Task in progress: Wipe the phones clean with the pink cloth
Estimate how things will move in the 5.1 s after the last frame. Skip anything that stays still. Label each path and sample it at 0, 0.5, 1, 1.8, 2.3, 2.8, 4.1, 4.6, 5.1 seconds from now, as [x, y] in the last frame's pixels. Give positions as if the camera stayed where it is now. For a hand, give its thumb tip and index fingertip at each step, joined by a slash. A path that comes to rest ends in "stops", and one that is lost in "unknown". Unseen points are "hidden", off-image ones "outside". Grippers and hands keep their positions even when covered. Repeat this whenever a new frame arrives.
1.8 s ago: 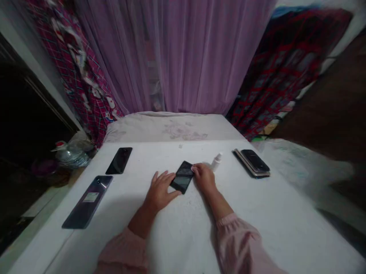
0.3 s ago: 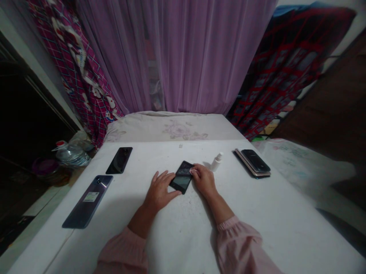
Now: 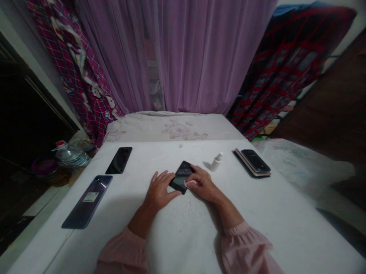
small pink cloth: [189, 183] [188, 181] [188, 179] [192, 173] [197, 170] [197, 178] [197, 171] [197, 177] [196, 177]
left hand: [179, 192]/[177, 176] [178, 189]/[177, 176] [177, 188]/[177, 176] [179, 191]/[182, 180] [192, 201]/[194, 185] [197, 199]/[194, 183] [191, 196]/[192, 183] stops
right hand: [188, 183]/[187, 181] [187, 181]/[185, 180] [186, 180]/[184, 179] [192, 172]/[190, 172] [198, 168]/[195, 169] [197, 177]/[196, 178] [198, 169]/[195, 170] [197, 177]/[196, 177] [197, 175]/[196, 177]

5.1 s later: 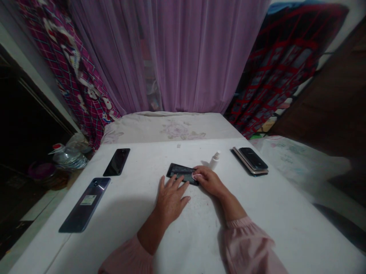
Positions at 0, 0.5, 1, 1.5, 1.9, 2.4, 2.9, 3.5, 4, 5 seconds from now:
small pink cloth: [194, 177] [195, 169] [194, 180] [195, 181] [193, 171] [195, 181] [194, 177] [194, 171] [196, 172] [191, 173]
left hand: [189, 196]/[189, 183] [190, 196]/[190, 182] [188, 196]/[188, 183] [188, 196]/[189, 183] [188, 196]/[189, 183] [188, 196]/[189, 183] [188, 196]/[189, 183] [185, 193]/[187, 182] [174, 183]/[172, 172] [175, 184]/[168, 171]

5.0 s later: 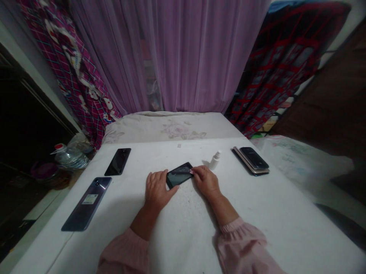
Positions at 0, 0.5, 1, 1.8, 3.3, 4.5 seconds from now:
small pink cloth: [192, 172] [187, 174] [189, 172] [184, 177] [183, 174] [181, 176]
right hand: [195, 172]/[190, 171] [188, 175]/[184, 174] [190, 173]/[187, 172] [185, 178]/[183, 178] [185, 174]/[182, 174] [183, 176]/[180, 176]

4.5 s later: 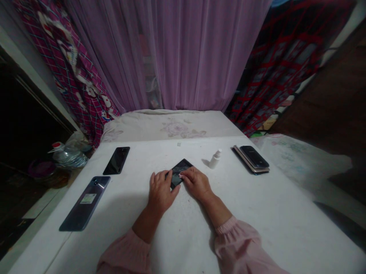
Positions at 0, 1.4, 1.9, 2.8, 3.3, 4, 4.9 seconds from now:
small pink cloth: [181, 175] [184, 173] [190, 169] [184, 174] [191, 169] [191, 169] [183, 176]
right hand: [183, 175]/[180, 175] [185, 174]/[182, 174] [191, 170]/[189, 169] [186, 175]/[184, 175] [192, 170]/[191, 170] [192, 170]/[191, 170] [186, 176]/[183, 177]

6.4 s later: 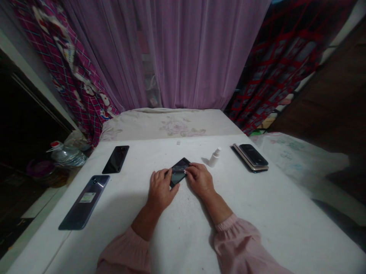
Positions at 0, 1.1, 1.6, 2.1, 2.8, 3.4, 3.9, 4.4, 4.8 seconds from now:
small pink cloth: [185, 172] [189, 168] [189, 167] [182, 173] [182, 173] [184, 170] [191, 167] [189, 168] [184, 172]

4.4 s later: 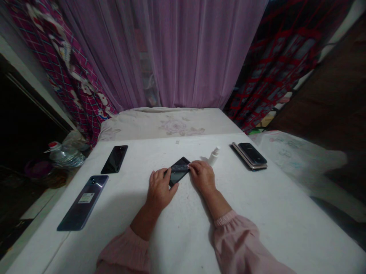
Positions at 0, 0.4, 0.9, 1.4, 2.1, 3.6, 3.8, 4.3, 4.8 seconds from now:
small pink cloth: [188, 167] [183, 171] [191, 166] [187, 168] [187, 168] [189, 167] [186, 170] [187, 167] [182, 173]
right hand: [190, 166]/[188, 166] [185, 171]/[182, 170] [192, 165]/[190, 165] [188, 167]/[187, 167] [188, 168]/[187, 168] [191, 167]/[190, 166] [187, 169]/[186, 169] [189, 167]/[187, 167] [184, 173]/[182, 172]

